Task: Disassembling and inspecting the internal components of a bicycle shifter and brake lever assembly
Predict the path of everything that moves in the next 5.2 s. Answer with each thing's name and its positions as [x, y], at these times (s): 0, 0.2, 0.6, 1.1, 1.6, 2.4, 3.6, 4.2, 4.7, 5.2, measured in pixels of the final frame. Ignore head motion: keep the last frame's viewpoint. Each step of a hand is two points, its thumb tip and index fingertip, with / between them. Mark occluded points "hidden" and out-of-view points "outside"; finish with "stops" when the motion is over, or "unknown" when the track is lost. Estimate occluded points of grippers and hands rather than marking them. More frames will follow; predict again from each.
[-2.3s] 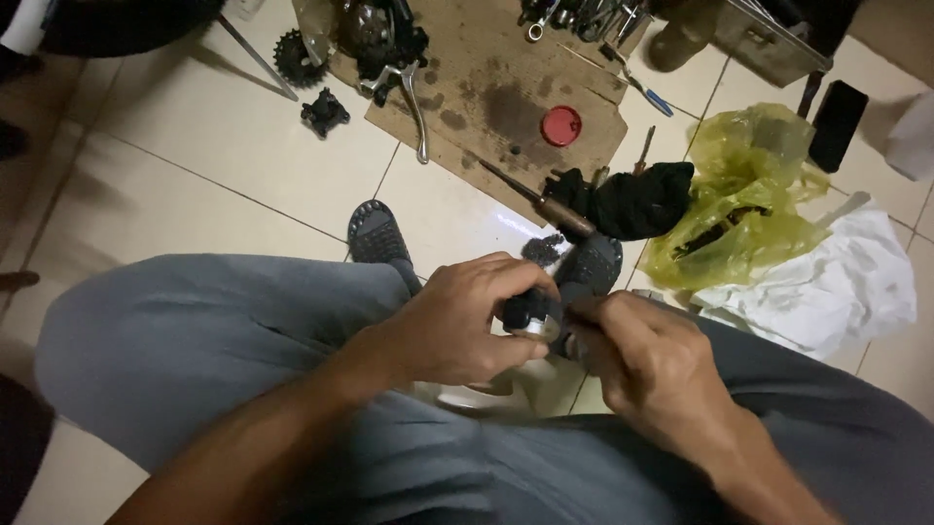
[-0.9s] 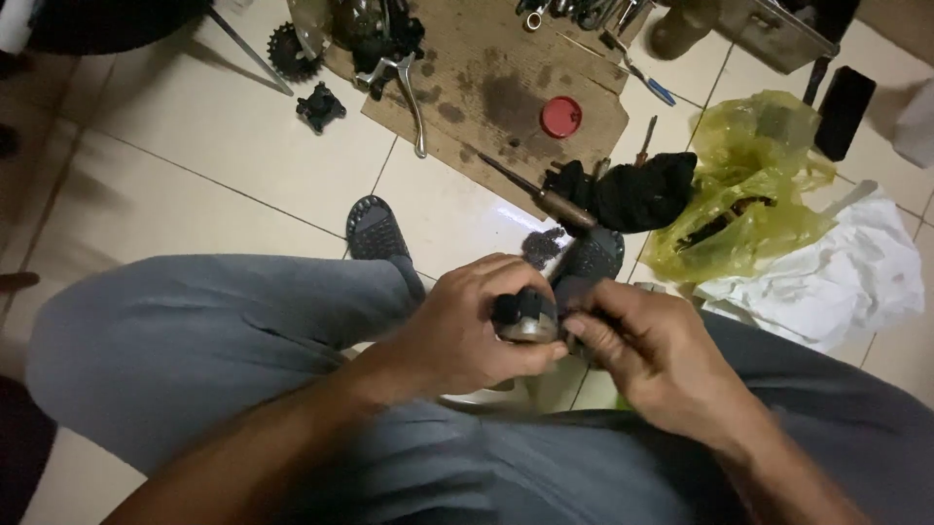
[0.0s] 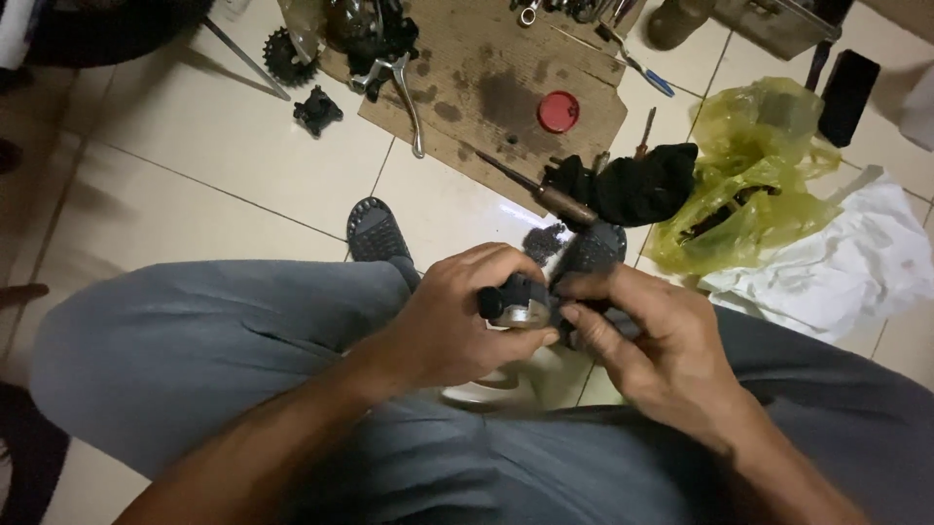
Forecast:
black and silver bicycle shifter: [517, 303] [513, 303] [512, 304] [513, 302] [513, 304] [508, 277] [515, 280] [515, 292] [515, 301] [513, 308]
left hand: [551, 338]/[535, 291] [546, 338]/[535, 287] [547, 337]/[535, 284] [549, 343]/[536, 286] [544, 335]/[532, 289] [544, 324]/[544, 266] [553, 328]/[555, 266] [549, 325]/[547, 271] [546, 311]/[542, 275] [542, 321]/[535, 290]
right hand: [567, 315]/[566, 297] [567, 314]/[559, 295] [588, 291]/[582, 297] [573, 309]/[568, 291] [567, 310]/[566, 290] [563, 296]/[562, 277] [581, 301]/[578, 280] [577, 295]/[582, 285] [570, 298]/[574, 295] [563, 300]/[566, 291]

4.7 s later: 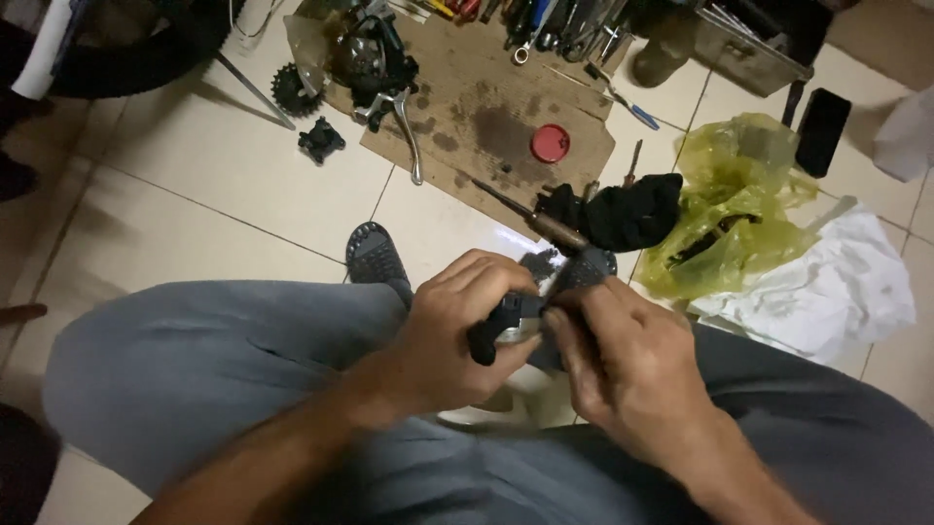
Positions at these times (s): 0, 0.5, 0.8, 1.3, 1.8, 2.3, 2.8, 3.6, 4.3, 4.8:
black and silver bicycle shifter: [506, 319] [505, 327] [493, 310] [500, 328] [510, 344] [503, 323] [510, 342] [519, 328] [605, 100] [522, 72]
left hand: [536, 329]/[532, 295] [532, 339]/[525, 309] [526, 331]/[510, 295] [531, 340]/[508, 314] [548, 355]/[529, 328] [541, 332]/[511, 305] [548, 344]/[521, 318] [557, 337]/[534, 299] [676, 187]/[646, 71] [525, 89]/[560, 49]
right hand: [558, 317]/[562, 314] [552, 319]/[556, 311] [547, 310]/[549, 315] [540, 322]/[558, 357] [549, 303]/[550, 347] [546, 321]/[538, 324] [546, 329]/[546, 356] [556, 303]/[557, 350] [678, 178]/[691, 161] [553, 68]/[550, 62]

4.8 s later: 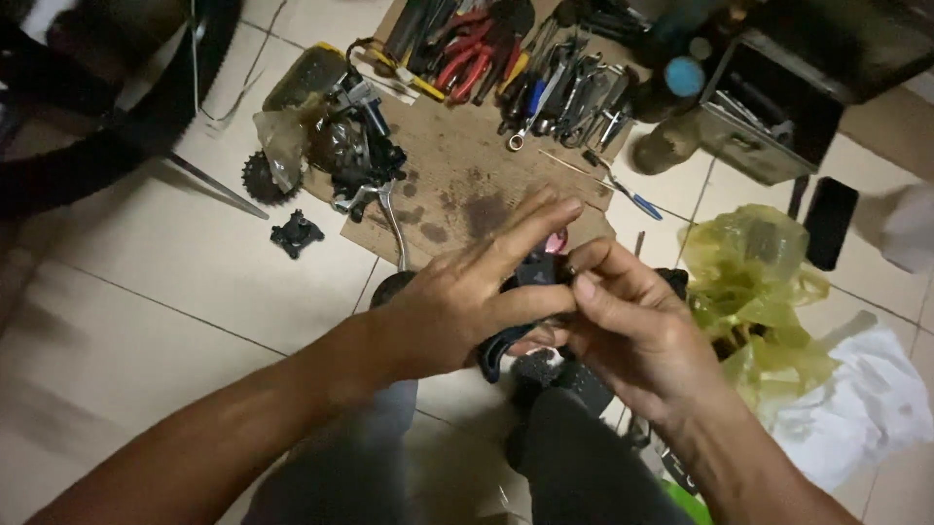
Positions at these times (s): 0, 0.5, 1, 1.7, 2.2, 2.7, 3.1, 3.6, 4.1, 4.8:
black and silver bicycle shifter: [531, 289] [485, 257] [451, 248] [473, 235] [485, 225] [488, 221] [486, 213] [491, 209] [502, 212] [505, 215]
left hand: [534, 309]/[582, 283] [476, 256]/[461, 276] [466, 263]/[461, 265] [484, 250]/[478, 242] [494, 238]/[491, 234] [495, 234]/[493, 229] [493, 230]/[490, 222] [498, 222]/[494, 213] [513, 225]/[506, 205] [515, 231]/[508, 204]
right hand: [570, 289]/[566, 273] [503, 270]/[510, 261] [510, 254]/[514, 255] [549, 248]/[556, 247] [540, 218]/[543, 213] [533, 216]/[542, 210] [535, 221]/[547, 216] [548, 211]/[545, 207] [517, 212]/[522, 205] [517, 214]/[525, 205]

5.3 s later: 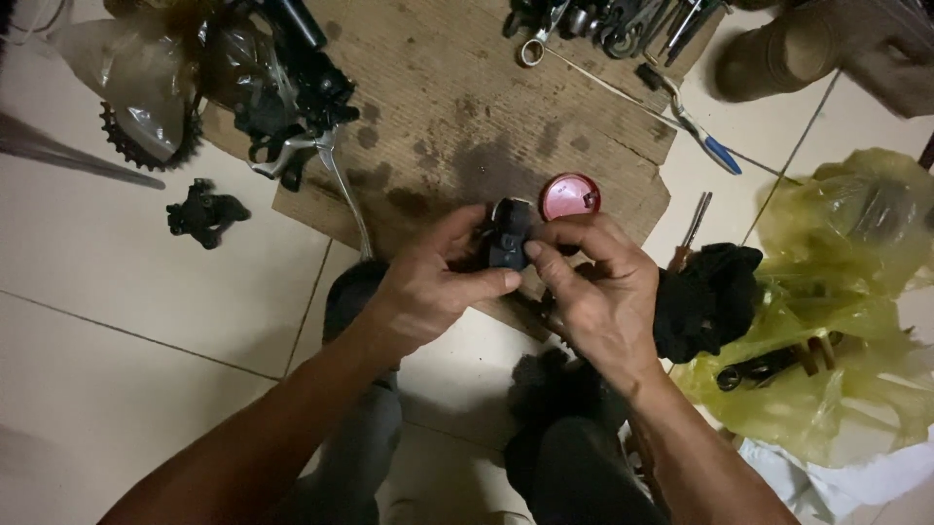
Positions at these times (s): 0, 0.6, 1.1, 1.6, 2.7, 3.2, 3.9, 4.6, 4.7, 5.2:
black and silver bicycle shifter: [506, 241] [507, 248] [512, 248] [507, 253] [465, 251] [464, 249] [464, 249] [466, 249] [467, 249] [467, 242]
left hand: [517, 280]/[510, 221] [522, 291]/[508, 226] [529, 295]/[510, 224] [520, 296]/[508, 235] [486, 278]/[471, 252] stops
right hand: [531, 245]/[537, 234] [527, 244]/[532, 241] [533, 250]/[534, 252] [529, 255]/[534, 254] [579, 227]/[583, 215] [581, 227]/[587, 216] [576, 204]/[596, 196] [570, 216]/[572, 212] stops

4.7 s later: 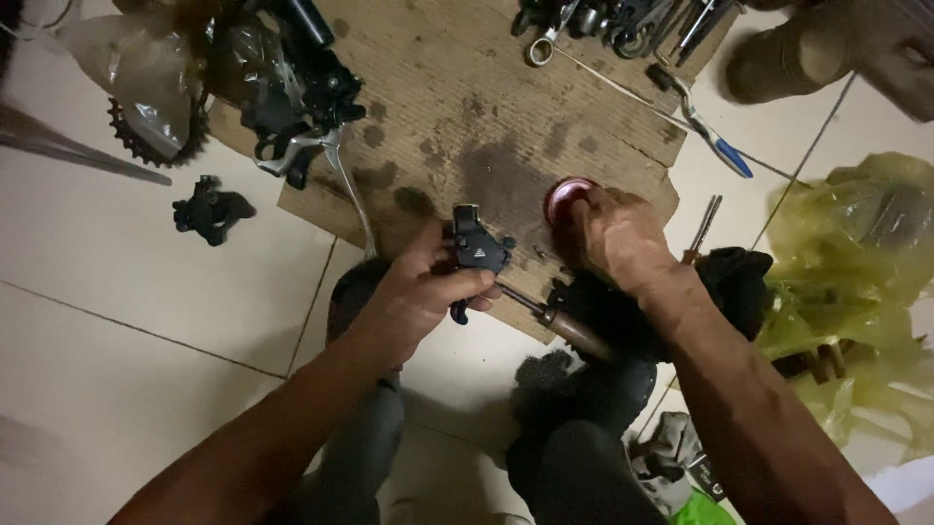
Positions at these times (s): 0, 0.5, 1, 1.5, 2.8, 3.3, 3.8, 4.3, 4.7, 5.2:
black and silver bicycle shifter: [476, 248] [476, 241] [479, 244] [486, 245] [489, 242] [491, 243] [495, 251] [496, 255] [495, 264] [493, 274]
left hand: [496, 274]/[483, 249] [492, 271]/[482, 245] [496, 270]/[485, 247] [501, 274]/[489, 247] [512, 269]/[494, 232] [514, 269]/[492, 225] [518, 281]/[489, 214] [518, 289]/[491, 215] [516, 300]/[488, 233] [516, 314]/[489, 247]
right hand: [584, 218]/[585, 215] [584, 217]/[583, 214] [608, 216]/[611, 200] [589, 227]/[597, 213] [516, 261]/[525, 246] [522, 267]/[531, 258] [530, 264]/[537, 263] [528, 266]/[531, 270] [523, 269]/[534, 285] [521, 278]/[538, 292]

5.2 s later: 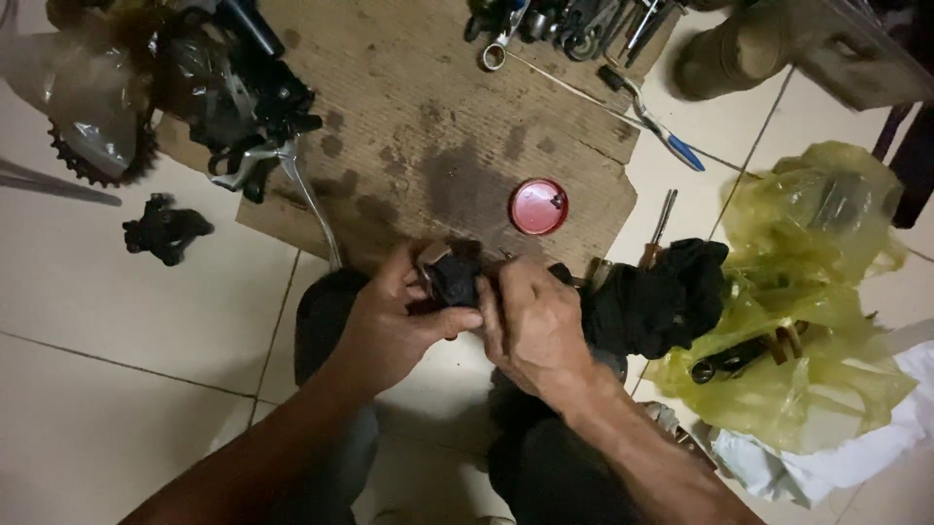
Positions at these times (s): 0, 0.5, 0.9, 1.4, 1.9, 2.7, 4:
black and silver bicycle shifter: [451, 277] [441, 296] [437, 303] [429, 298] [414, 291] [409, 286] [422, 279]
left hand: [476, 315]/[447, 251] [464, 329]/[440, 273] [462, 340]/[442, 294] [454, 326]/[437, 294] [435, 312]/[427, 291] [435, 310]/[423, 287] [442, 309]/[430, 288]
right hand: [478, 280]/[496, 292] [468, 306]/[489, 318] [462, 319]/[480, 324] [461, 317]/[485, 328] [522, 273]/[544, 268] [490, 317]/[495, 312] [614, 329]/[654, 307]

